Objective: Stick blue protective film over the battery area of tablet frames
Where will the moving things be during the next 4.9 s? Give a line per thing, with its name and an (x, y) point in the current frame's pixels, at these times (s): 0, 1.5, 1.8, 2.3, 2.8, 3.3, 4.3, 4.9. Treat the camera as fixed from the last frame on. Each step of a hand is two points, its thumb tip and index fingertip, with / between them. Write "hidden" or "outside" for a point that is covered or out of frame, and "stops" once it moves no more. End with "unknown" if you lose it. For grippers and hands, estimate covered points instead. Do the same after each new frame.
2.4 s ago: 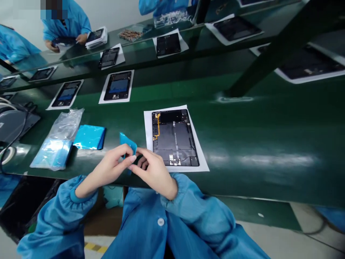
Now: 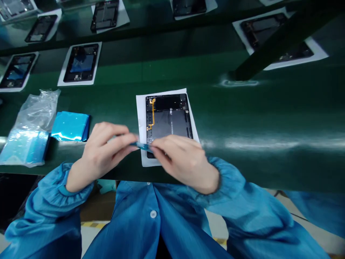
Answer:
blue protective film: (141, 146) (165, 126) (164, 125) (164, 126) (163, 126) (162, 125) (161, 123) (167, 124)
left hand: (133, 146)/(135, 137) (142, 151)/(141, 143) (142, 150)/(142, 144) (142, 151)/(141, 143) (142, 150)/(141, 144) (142, 151)/(141, 143) (142, 150)/(143, 141) (159, 130)/(177, 128)
right hand: (154, 146)/(150, 147) (177, 126)/(181, 124) (177, 126)/(180, 124) (177, 126)/(181, 124) (177, 126)/(181, 124) (175, 125)/(179, 125) (174, 120)/(179, 118) (179, 115)/(183, 119)

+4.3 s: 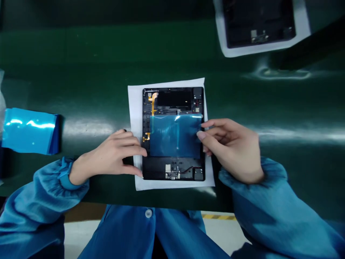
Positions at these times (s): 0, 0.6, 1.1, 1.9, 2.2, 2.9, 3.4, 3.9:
blue protective film: (175, 135) (183, 138) (180, 139) (177, 144) (180, 138) (183, 137) (181, 137) (176, 135)
left hand: (145, 173)/(145, 156) (169, 142)/(192, 139) (156, 129)/(161, 105) (160, 156)/(159, 102) (161, 157)/(160, 102) (161, 158)/(160, 101) (165, 148)/(164, 96) (179, 86)/(174, 85)
right hand: (194, 133)/(200, 128) (206, 127)/(208, 131) (198, 138)/(194, 131) (166, 142)/(164, 125) (169, 159)/(171, 138) (197, 153)/(193, 143) (209, 161)/(201, 160) (206, 139)/(208, 124)

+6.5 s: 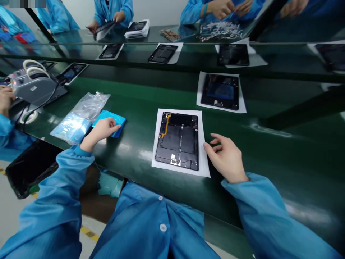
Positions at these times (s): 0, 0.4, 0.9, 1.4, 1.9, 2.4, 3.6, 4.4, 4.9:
blue protective film: hidden (134, 113) (140, 133) (133, 143) (127, 150) (139, 149) (136, 113) (169, 154) (182, 135)
blue protective film: hidden hidden hidden (130, 132) (137, 131) stops
left hand: (120, 127)/(115, 127) (132, 126)/(130, 129) (147, 145)/(144, 149) (139, 159)/(136, 163) (127, 145)/(124, 149) (140, 152)/(137, 156) (122, 125)/(119, 133) (161, 147)/(163, 140) (156, 132)/(151, 132)
right hand: (205, 143)/(208, 135) (170, 150)/(170, 137) (142, 156)/(142, 137) (134, 130)/(136, 142) (123, 147)/(132, 138) (136, 160)/(138, 151) (93, 198)/(98, 197) (181, 157)/(169, 148) (199, 136)/(199, 138)

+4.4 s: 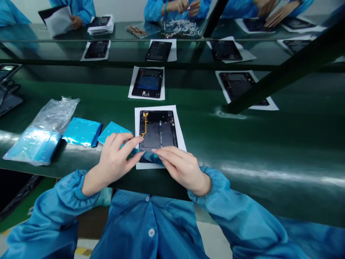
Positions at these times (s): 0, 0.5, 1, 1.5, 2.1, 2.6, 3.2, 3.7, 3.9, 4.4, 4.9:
blue protective film: (149, 155) (160, 133) (162, 134) (168, 143) (167, 143) stops
left hand: (141, 150)/(142, 142) (135, 134)/(130, 135) (142, 155)/(137, 159) (145, 156)/(146, 154) stops
right hand: (161, 156)/(149, 150) (176, 132)/(176, 133) (171, 130)/(176, 132) (175, 139)/(179, 139) (173, 138)/(178, 139) (174, 139)/(178, 139) (174, 139)/(178, 138) stops

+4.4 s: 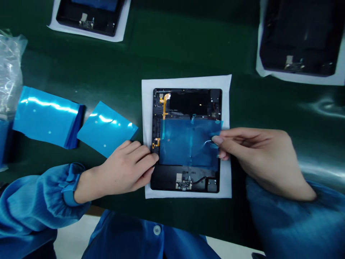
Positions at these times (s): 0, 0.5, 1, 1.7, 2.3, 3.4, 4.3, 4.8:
black tablet frame on white paper: (186, 140) (186, 140) (186, 140) (186, 140) (186, 140) (186, 140) (186, 140) (177, 134)
blue protective film: (190, 142) (189, 142) (195, 139) (182, 144) (184, 143) (185, 144) (182, 145) (177, 131)
left hand: (154, 166)/(157, 159) (153, 166)/(156, 159) (171, 142)/(190, 135) (160, 164)/(155, 107) (159, 162)/(157, 107) (159, 161)/(156, 106) (155, 158)/(156, 107) (173, 82)/(169, 73)
right hand: (208, 142)/(211, 136) (210, 141)/(211, 134) (228, 114)/(224, 118) (166, 138)/(160, 119) (171, 175)/(167, 153) (177, 170)/(172, 154) (167, 169)/(167, 154) (208, 140)/(212, 122)

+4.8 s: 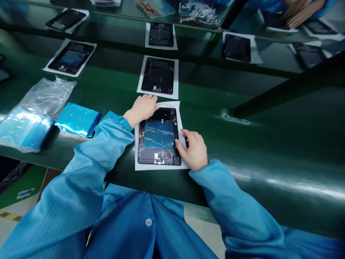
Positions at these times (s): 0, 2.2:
black tablet frame on white paper: (158, 136) (200, 71)
black tablet frame on white paper: (158, 76) (150, 103)
blue protective film: (159, 135) (200, 71)
right hand: (177, 140)/(179, 130) (168, 98)/(156, 117)

